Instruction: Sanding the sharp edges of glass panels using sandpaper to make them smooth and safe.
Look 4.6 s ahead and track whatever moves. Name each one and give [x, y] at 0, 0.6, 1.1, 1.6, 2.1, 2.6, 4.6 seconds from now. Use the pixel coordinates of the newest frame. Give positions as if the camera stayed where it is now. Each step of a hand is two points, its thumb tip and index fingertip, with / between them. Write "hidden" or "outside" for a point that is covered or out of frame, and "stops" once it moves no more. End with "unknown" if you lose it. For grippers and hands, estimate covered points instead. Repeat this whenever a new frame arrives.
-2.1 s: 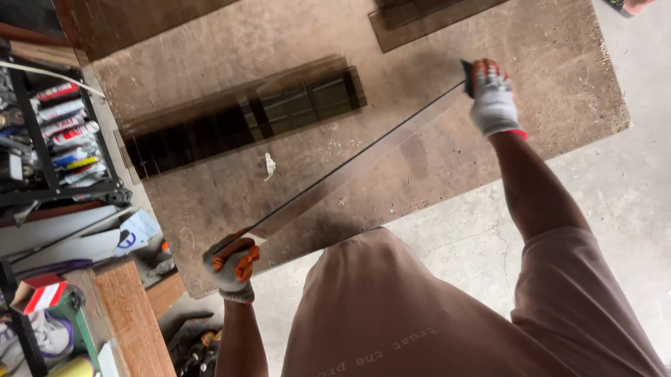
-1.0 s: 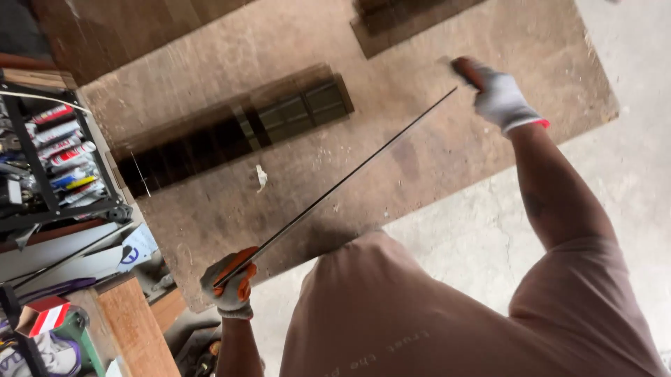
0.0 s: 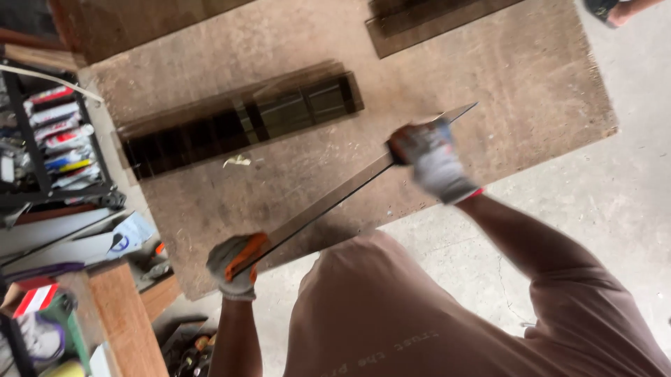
long tinted glass strip: [356, 181] [355, 180] [337, 186] [335, 192] [347, 178] [342, 179] [338, 180]
folded gray sandpaper: [417, 141] [264, 254] [239, 264] [240, 265] [242, 218] [262, 223] [391, 167]
left hand: [259, 258]/[261, 245] [247, 238]/[247, 232] [249, 228]/[247, 223] [253, 219]/[250, 213] [261, 222]/[255, 214] [254, 228]/[254, 221] [215, 306]/[230, 255]
right hand: [402, 160]/[392, 151] [249, 267]/[232, 259] [232, 273]/[206, 268] [231, 275]/[208, 271] [225, 246]/[205, 231] [265, 234]/[250, 220] [396, 144]/[392, 145]

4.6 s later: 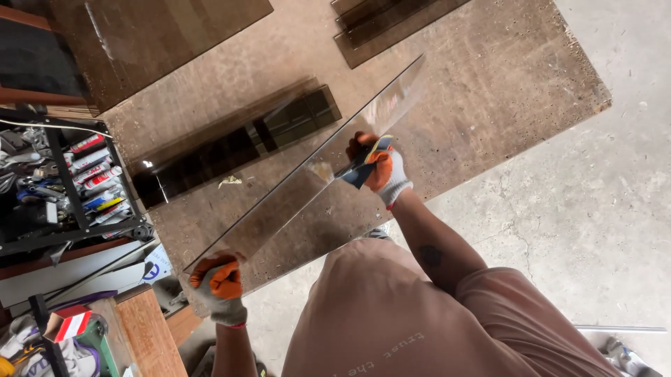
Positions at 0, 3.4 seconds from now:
long tinted glass strip: [312, 180] [150, 138]
left hand: [205, 306]/[220, 260] [162, 141]/[157, 129]
right hand: [368, 140]/[362, 142] [176, 41]/outside

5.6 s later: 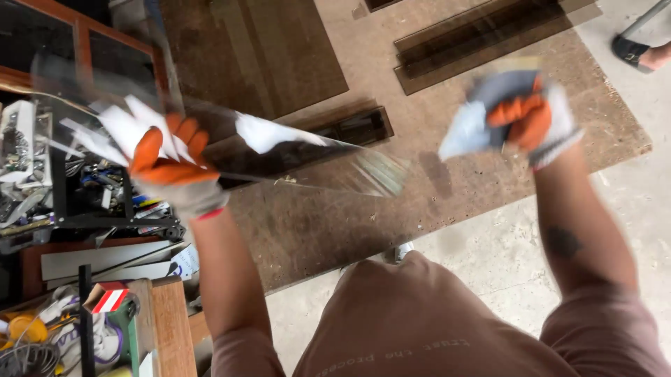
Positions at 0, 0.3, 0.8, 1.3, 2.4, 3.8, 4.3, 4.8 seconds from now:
long tinted glass strip: [246, 141] [280, 153] [327, 178] [395, 86] [331, 108] [336, 96] [349, 84] [349, 91]
folded gray sandpaper: [491, 113] [417, 203] [385, 168] [403, 131] [281, 45] hidden hidden [274, 20]
left hand: [169, 100]/[171, 94] [178, 205]/[174, 200] [246, 224]/[235, 216] [296, 206]/[342, 193] [266, 84]/[255, 97] [286, 68]/[287, 68] [296, 71]/[298, 50] [299, 78]/[299, 55]
right hand: [520, 90]/[493, 99] [447, 188]/[430, 174] [386, 175]/[386, 158] [425, 134]/[419, 131] [323, 20]/outside unknown

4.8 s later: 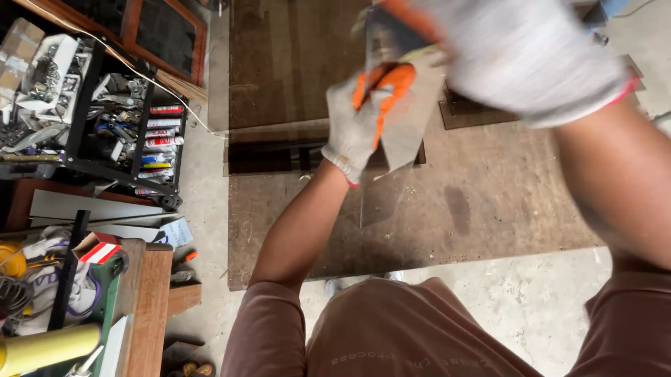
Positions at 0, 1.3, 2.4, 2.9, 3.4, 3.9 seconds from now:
long tinted glass strip: [401, 113] [374, 129] [534, 196] [525, 186] stops
folded gray sandpaper: [404, 31] [594, 102] [568, 243] [517, 231] [458, 220] [436, 242]
long tinted glass strip: [304, 145] [304, 145] [304, 145] [304, 145] [329, 148] [325, 146]
left hand: [388, 89]/[393, 68] [315, 121]/[309, 115] [449, 182]/[466, 188] [420, 176]/[420, 199] [228, 120]/[210, 128] [221, 124]/[222, 130]
right hand: [423, 14]/outside [600, 122]/[612, 81] [568, 256]/[574, 244] [534, 239]/[536, 241] [475, 214]/[467, 201] [446, 253]/[448, 242]

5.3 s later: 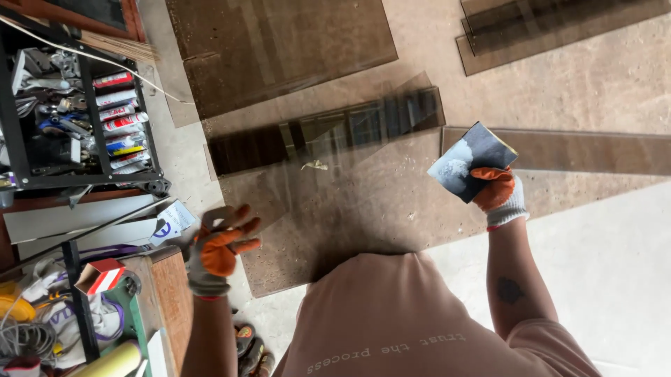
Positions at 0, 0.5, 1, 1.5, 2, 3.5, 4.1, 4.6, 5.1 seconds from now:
folded gray sandpaper: [472, 161] [488, 192] [539, 159] [550, 150] [535, 168] [309, 207] [404, 182] [486, 155] [474, 162]
long tinted glass strip: [325, 160] [325, 175] [310, 170] [296, 166] [362, 212] [377, 201] [366, 216] [364, 208] [348, 215]
left hand: [239, 236]/[231, 216] [249, 263]/[238, 225] unknown
right hand: [471, 176]/[473, 155] [491, 202]/[497, 180] [543, 174]/[542, 166] [547, 174]/[551, 160] [528, 200]/[549, 161] [308, 216]/[293, 200] [384, 190]/[374, 168] [466, 169]/[459, 143] [469, 179]/[456, 148]

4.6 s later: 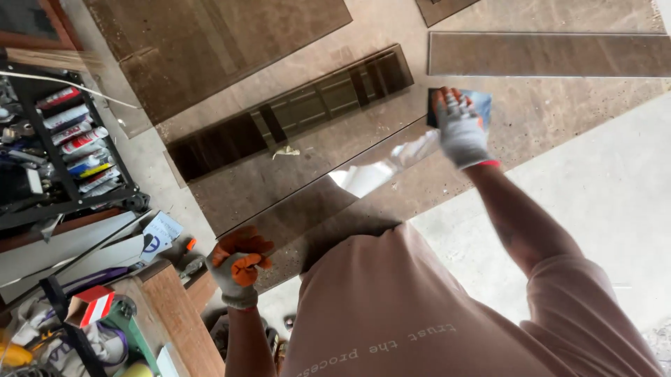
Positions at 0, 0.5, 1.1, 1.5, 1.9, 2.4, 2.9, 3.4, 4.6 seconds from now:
folded gray sandpaper: [459, 108] [448, 118] [467, 105] [473, 104] [474, 117] [395, 171] [416, 171] [371, 190] [229, 276]
long tinted glass strip: [346, 186] [336, 194] [348, 197] [352, 199] [349, 206] [348, 204] [346, 200] [332, 211] [334, 211]
left hand: [256, 256]/[259, 239] [185, 264]/[237, 248] [250, 267]/[256, 266] [259, 266]/[261, 275] [253, 268]/[252, 270] [246, 257]/[247, 270] [247, 258]/[243, 255] [238, 262]/[236, 260] [233, 245]/[226, 250]
right hand: [442, 126]/[430, 101] [446, 137]/[428, 107] [496, 120]/[471, 89] [505, 128]/[477, 105] [497, 140]/[475, 103] [406, 177]/[393, 163] [410, 190]/[383, 165] [369, 209]/[339, 183] [217, 278]/[191, 275]

